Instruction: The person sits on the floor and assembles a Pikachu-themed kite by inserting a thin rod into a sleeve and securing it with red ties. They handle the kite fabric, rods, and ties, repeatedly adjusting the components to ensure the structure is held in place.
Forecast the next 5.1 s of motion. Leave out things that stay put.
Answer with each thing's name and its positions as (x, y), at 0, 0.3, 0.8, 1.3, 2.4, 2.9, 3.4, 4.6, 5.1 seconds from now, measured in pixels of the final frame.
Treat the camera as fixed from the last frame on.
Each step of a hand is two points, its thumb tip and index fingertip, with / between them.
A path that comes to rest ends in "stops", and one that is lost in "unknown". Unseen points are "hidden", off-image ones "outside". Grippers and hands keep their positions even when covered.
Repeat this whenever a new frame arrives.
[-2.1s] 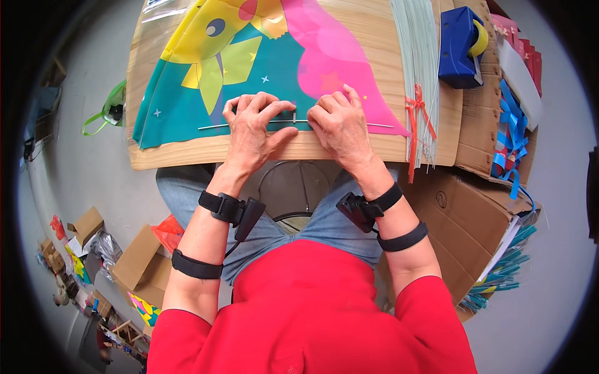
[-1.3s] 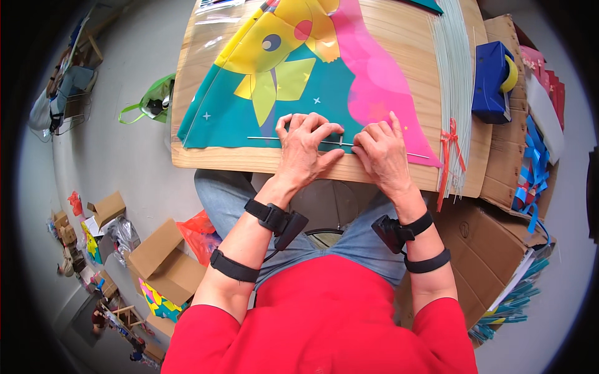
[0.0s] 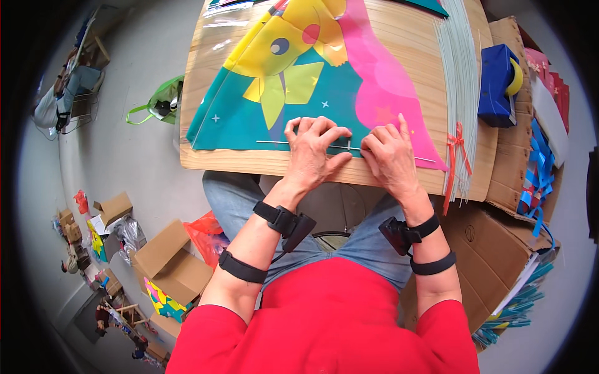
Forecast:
Pikachu kite sheet: (314, 86) (312, 88) (320, 74) stops
plain thin white rod: hidden hidden hidden (468, 131) (456, 209) (460, 203) (477, 152) hidden hidden
left hand: (347, 157)/(349, 135) (345, 156)/(347, 135) (340, 157)/(341, 129) (361, 173)/(363, 154) (427, 264)/(425, 257) (430, 250)/(429, 242) (399, 221)/(398, 214) (384, 225)/(392, 206) (381, 193)/(386, 179)
right hand: (366, 149)/(369, 147) (366, 156)/(371, 148) (441, 204)/(447, 200) (455, 140)/(459, 146) (421, 270)/(419, 268) (445, 247)/(445, 245) (474, 160)/(477, 159) (485, 27)/(489, 29) outside

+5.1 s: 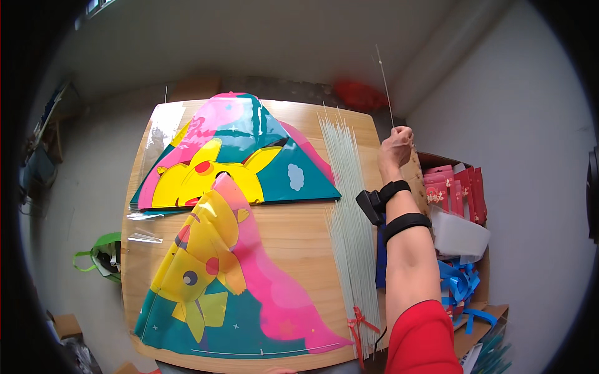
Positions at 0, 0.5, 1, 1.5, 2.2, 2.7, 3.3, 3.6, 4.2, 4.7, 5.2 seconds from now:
thin white rod with connector: (387, 92) (323, 359) (359, 363) (374, 354) (376, 351) (380, 347) (379, 345) (380, 350) (380, 364) outside (340, 362)
strip of clear tape: hidden hidden hidden hidden hidden (396, 252) (411, 290) (398, 347) (389, 354) (399, 350) (393, 352)
left hand: outside/(294, 373) (305, 347)/(307, 318) (361, 373)/(359, 357) (375, 359)/(369, 347) outside/(369, 373) outside/(372, 373) (375, 371)/(373, 368) (377, 370)/(376, 368) outside outside (345, 355)/(340, 352)
right hand: (395, 131)/(398, 131) outside outside/(365, 371) (375, 363)/(375, 361) (400, 331)/(397, 329) (395, 253)/(396, 261) (409, 308)/(410, 307) outside/(395, 372) outside outside outside

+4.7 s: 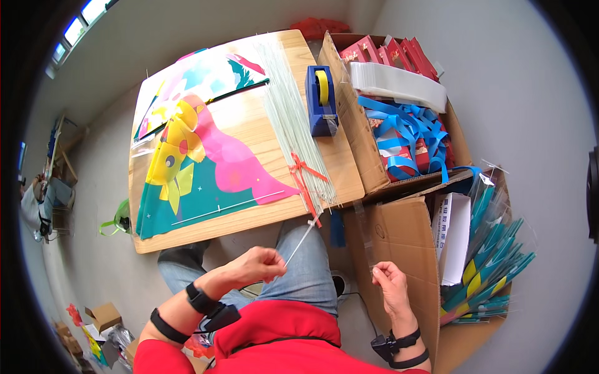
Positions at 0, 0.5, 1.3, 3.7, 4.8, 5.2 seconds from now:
thin white rod with connector: (299, 243) (278, 207) hidden hidden hidden (285, 152)
strip of clear tape: (358, 206) (351, 208) (343, 196) (162, 270) (218, 227) (216, 222)
left hand: (282, 273)/(280, 273) (279, 193)/(277, 194) (327, 125)/(326, 130) (117, 277)/(118, 276) (146, 244)/(149, 241) (147, 237)/(149, 233)
right hand: (373, 270)/(373, 268) (365, 277)/(366, 271) (355, 278)/(355, 274) (242, 251)/(244, 247) (299, 210)/(300, 211) (296, 198)/(296, 197)

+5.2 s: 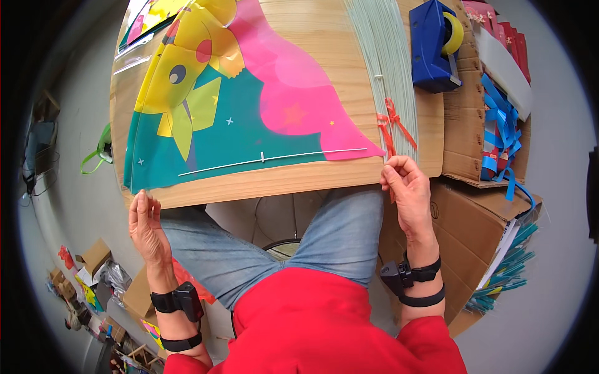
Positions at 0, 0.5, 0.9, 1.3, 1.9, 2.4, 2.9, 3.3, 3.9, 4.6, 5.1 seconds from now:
strip of clear tape: (262, 184) (261, 186) (261, 186) (261, 186) (259, 168) (254, 182) (249, 179) (259, 168) (269, 158) stops
left hand: (142, 199)/(143, 191) (144, 189)/(147, 178) (146, 189)/(148, 174) (144, 189)/(147, 175) (152, 187)/(155, 181) (155, 194)/(156, 190) (143, 201)/(147, 193) (149, 192)/(152, 184) (159, 179)/(161, 175) (164, 179)/(165, 175) (164, 180)/(165, 176)
right hand: (386, 168)/(386, 166) (374, 189)/(378, 188) (372, 187)/(378, 186) (372, 187)/(377, 187) (384, 161)/(386, 156) (393, 158)/(394, 156) (388, 157)/(389, 157) (385, 154)/(387, 152) (379, 148)/(382, 148) (379, 145)/(392, 143) (377, 146)/(390, 144)

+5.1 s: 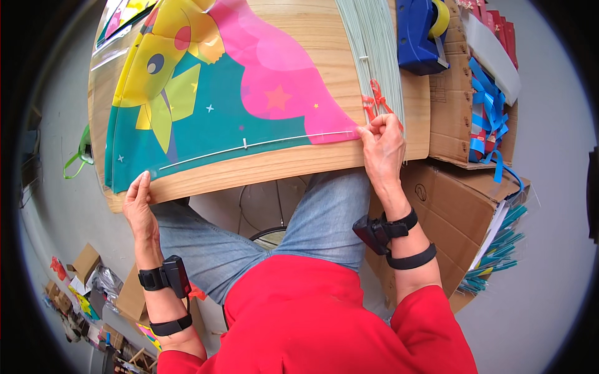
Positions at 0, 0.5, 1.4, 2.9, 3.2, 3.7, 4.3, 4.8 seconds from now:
left hand: (146, 176)/(147, 172) (146, 175)/(148, 172) (151, 171)/(151, 169) (152, 172)/(144, 167) (156, 166)/(149, 161) (163, 161)/(157, 161) stops

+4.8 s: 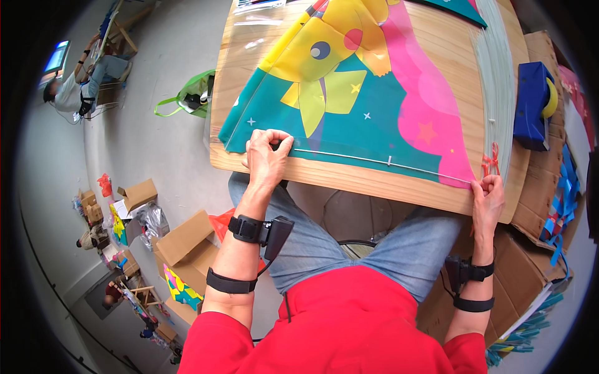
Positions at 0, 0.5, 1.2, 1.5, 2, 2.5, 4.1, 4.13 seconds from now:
Pikachu kite sheet: (356, 96) (356, 95) (366, 94) (369, 94) (354, 91) (356, 94) (339, 105) (340, 107)
thin white rod with connector: (389, 163) (388, 163) (390, 163) (390, 163) (379, 161) (379, 166) (375, 173) (374, 177)
strip of clear tape: (386, 160) (383, 159) (384, 160) (384, 160) (374, 156) (377, 159) (348, 184) (351, 187)
left hand: (289, 141)/(285, 140) (287, 138)/(284, 140) (279, 137)/(277, 140) (280, 137)/(277, 140) (289, 139)/(287, 141) (283, 139)/(279, 132) (286, 156)/(274, 109) (286, 156)/(274, 109)
right hand: (476, 180)/(484, 182) (475, 181)/(483, 181) (472, 182)/(482, 181) (475, 181)/(489, 182) (396, 155)/(399, 146) (303, 143)/(303, 135) (422, 231)/(427, 224) (426, 233)/(431, 226)

